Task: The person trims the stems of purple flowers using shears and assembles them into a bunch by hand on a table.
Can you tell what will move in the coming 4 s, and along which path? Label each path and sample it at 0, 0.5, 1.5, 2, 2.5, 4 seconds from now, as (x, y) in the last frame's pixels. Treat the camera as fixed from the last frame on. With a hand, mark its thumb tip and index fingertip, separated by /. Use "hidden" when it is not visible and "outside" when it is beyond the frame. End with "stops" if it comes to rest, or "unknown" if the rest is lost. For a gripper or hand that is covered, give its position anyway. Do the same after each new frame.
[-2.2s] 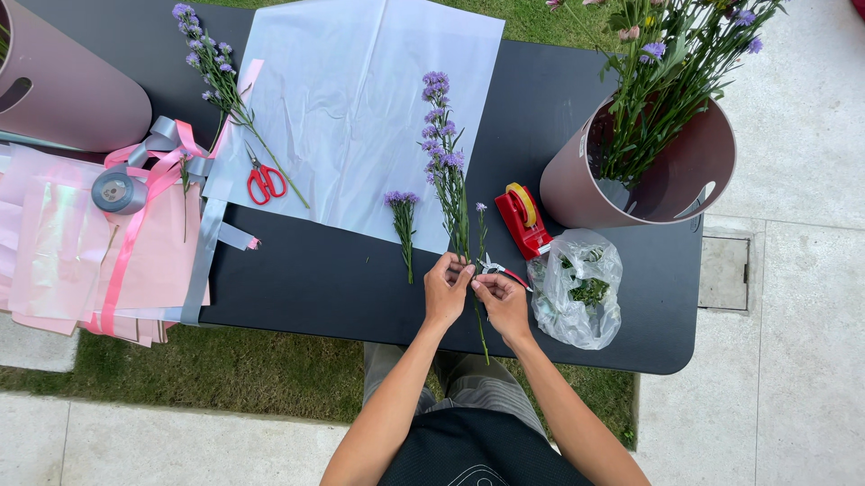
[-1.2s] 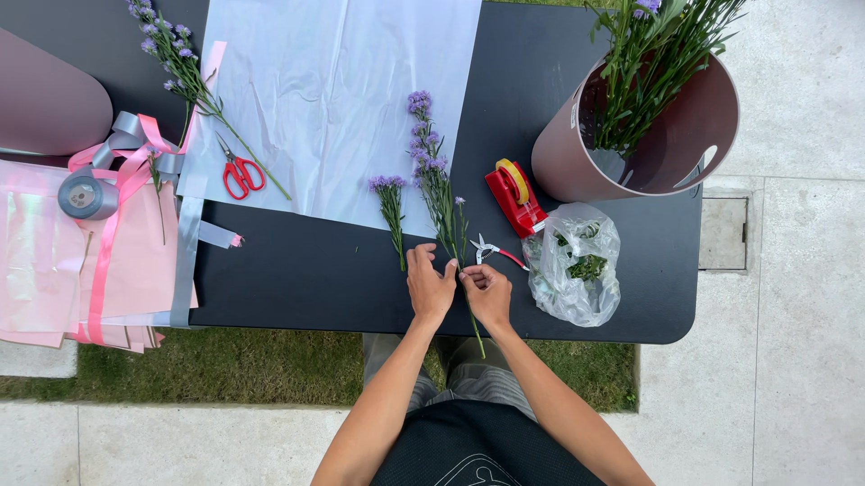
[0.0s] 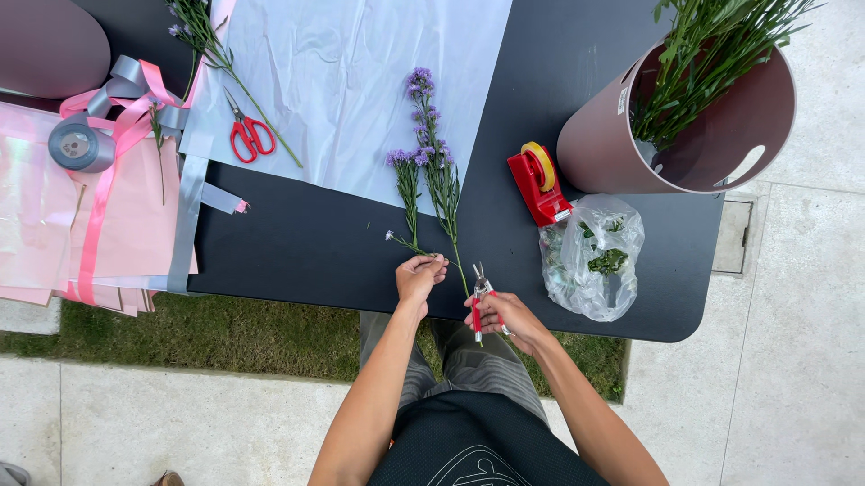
red-handled pruning shears: (484, 300) (470, 297) (476, 296) (516, 280) (494, 249) (501, 252)
thin sprig with a tiny pale bud: (408, 246) (406, 244) (407, 234) (494, 198) (458, 226) (568, 199)
left hand: (442, 256)/(440, 259) (442, 254)/(439, 257) (439, 253)/(436, 253) (495, 230)/(494, 224) (464, 238)/(457, 232) (584, 205)/(577, 214)
right hand: (480, 302)/(468, 299) (465, 299)/(456, 304) (466, 296)/(465, 301) (507, 282)/(502, 280) (481, 255)/(504, 237) (626, 268)/(620, 260)

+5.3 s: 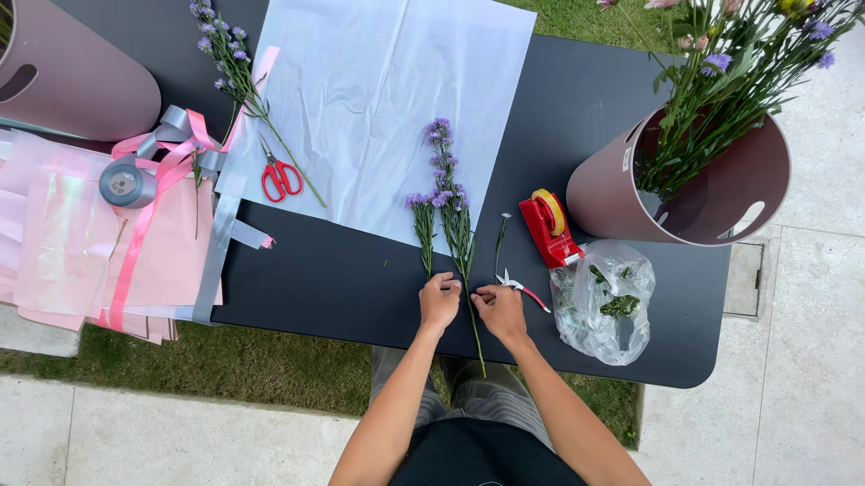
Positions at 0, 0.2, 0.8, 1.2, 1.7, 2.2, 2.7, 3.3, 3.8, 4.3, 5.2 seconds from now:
long purple flower stem: (458, 238) (459, 236) (462, 240) (460, 235) (461, 225) (462, 233) (462, 233) (469, 226) (481, 205) (451, 214) (488, 219)
left hand: (458, 285)/(450, 277) (465, 276)/(458, 270) (465, 275)/(467, 274) (466, 271)/(467, 269) (481, 273)/(463, 258) (504, 295)/(504, 291) (468, 301)/(452, 291) (475, 310)/(474, 306) (488, 301)/(489, 297) (464, 296)/(467, 288) (469, 304)/(473, 299)
right hand: (476, 297)/(477, 292) (467, 293)/(470, 284) (472, 274)/(471, 274) (482, 292)/(479, 296) (516, 290)/(515, 288) (630, 322)/(632, 316) (592, 325)/(586, 316) (479, 293)/(475, 290) (492, 285)/(487, 274) (489, 292)/(487, 287) (606, 317)/(605, 316)

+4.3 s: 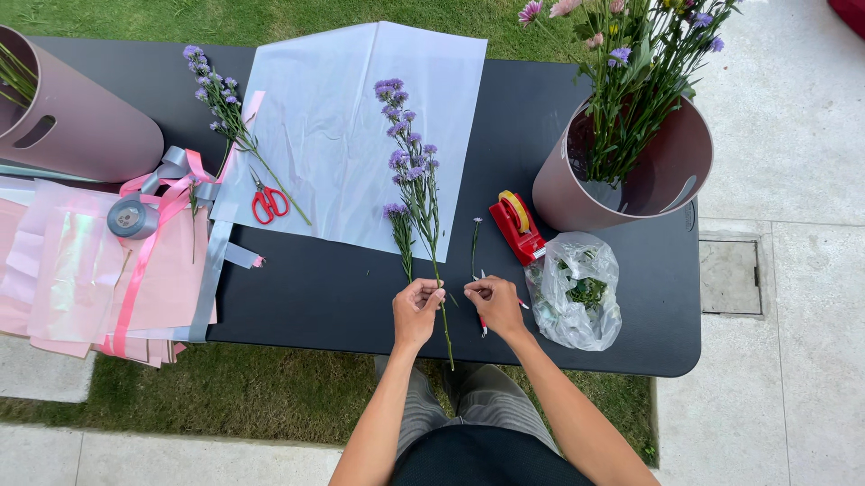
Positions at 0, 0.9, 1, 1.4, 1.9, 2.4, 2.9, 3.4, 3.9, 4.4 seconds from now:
long purple flower stem: (424, 216) (461, 219) (474, 219) (485, 202) (431, 187) (426, 198) (445, 230) (437, 235) stops
short sprig with a single purple bloom: hidden hidden hidden hidden (474, 194) (462, 196) (456, 224) (429, 240) (408, 247) (408, 253)
left hand: (441, 291)/(443, 283) (449, 300)/(453, 295) (462, 298)/(467, 293) (489, 289)/(492, 285) (460, 277)/(458, 273) (454, 277)/(448, 272) (440, 285)/(440, 277) (439, 274)/(439, 274) (435, 277)/(434, 280) (434, 278)/(434, 280)
right hand: (467, 288)/(465, 283) (574, 296)/(572, 295) (594, 296)/(593, 293) (549, 278)/(547, 268) (454, 257)/(453, 253) (445, 262)/(447, 258) (447, 276)/(448, 273) (445, 290)/(452, 275) (475, 302)/(503, 278) (482, 315)/(499, 302)

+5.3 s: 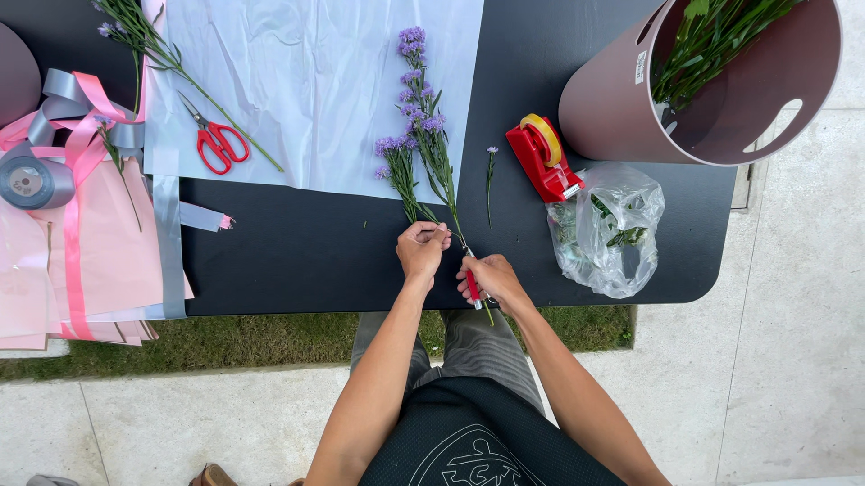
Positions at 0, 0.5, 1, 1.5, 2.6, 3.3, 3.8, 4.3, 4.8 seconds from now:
red-handled pruning shears: (473, 278) (477, 277) (470, 233) (484, 215) (498, 224) stops
short sprig with a single purple bloom: (411, 200) (412, 199) (387, 192) (391, 210) (459, 219) (473, 213) (441, 211) (394, 217) (400, 221)
left hand: (444, 227)/(444, 227) (446, 227)/(447, 227) (418, 231)/(422, 228) (399, 254)/(409, 243) (477, 231)/(478, 228) (490, 219)/(493, 221) (442, 202)/(446, 204) (396, 219)/(403, 222) (406, 224)/(412, 225)
right hand: (462, 269)/(457, 278) (464, 268)/(461, 277) (461, 232)/(449, 227) (464, 222)/(491, 202) (481, 255)/(473, 260) (496, 235)/(489, 233) (498, 252)/(493, 265) (451, 273)/(453, 264) (480, 259)/(479, 260)

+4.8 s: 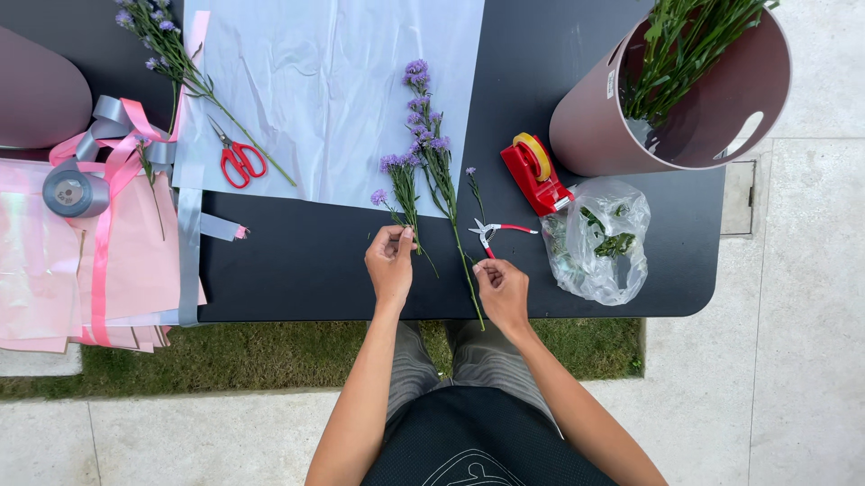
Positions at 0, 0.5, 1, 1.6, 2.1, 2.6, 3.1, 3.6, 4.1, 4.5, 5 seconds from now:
long purple flower stem: (439, 184) (439, 184) (439, 184) (439, 184) (439, 184) (439, 184) (442, 183) (458, 188) (462, 193) (479, 193) (502, 195)
short sprig with a single purple bloom: (403, 228) (502, 217) (516, 223) (420, 214) (410, 200) stops
left hand: (409, 232)/(414, 233) (507, 223)/(512, 223) (523, 230)/(526, 230) (435, 237)/(437, 235) (408, 221)/(404, 222) (418, 247)/(410, 249) (447, 247)/(442, 247) (474, 223)/(471, 223) (473, 223)/(473, 223) (491, 235)/(492, 228) (516, 246)/(518, 240)
right hand: (479, 268)/(478, 269) (610, 252)/(615, 239) (566, 242)/(564, 238) (443, 254)/(441, 245) (460, 247)/(460, 241) (485, 207)/(487, 207) (460, 217)/(464, 218) (479, 223)/(480, 227) (508, 243)/(506, 248) (640, 248)/(639, 241) (600, 259)/(602, 243)

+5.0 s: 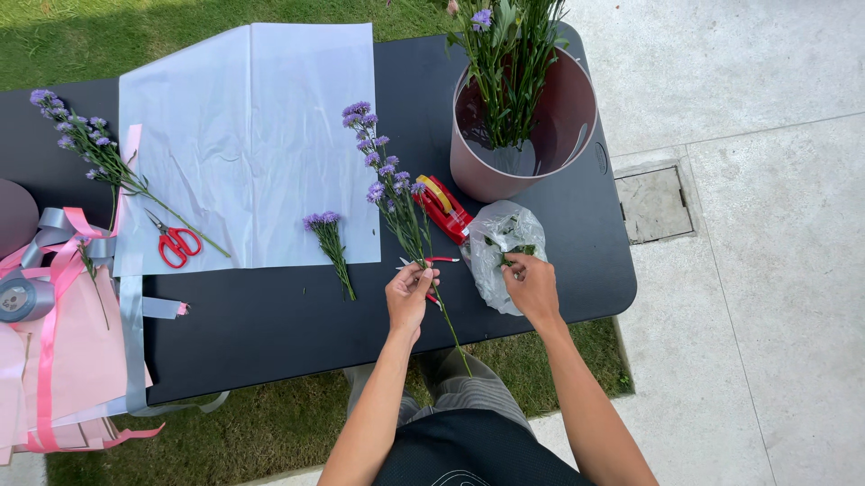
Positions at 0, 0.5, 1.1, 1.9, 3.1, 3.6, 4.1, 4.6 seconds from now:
long purple flower stem: (407, 229) (402, 224) (368, 226) (329, 206) (352, 109) (342, 100) (276, 171) (257, 158)
left hand: (430, 273)/(432, 267) (429, 273)/(430, 268) (392, 274)/(392, 270) (349, 259)/(354, 258) (363, 162)/(366, 154) (360, 160)/(363, 153) (305, 217)/(304, 209) (266, 257)/(257, 231)
right hand: (505, 270)/(505, 255) (423, 268)/(421, 260) (394, 271)/(393, 264) (351, 257)/(350, 251) (374, 155)/(367, 146) (367, 149)/(360, 139) (320, 245)/(312, 238) (268, 218)/(263, 215)

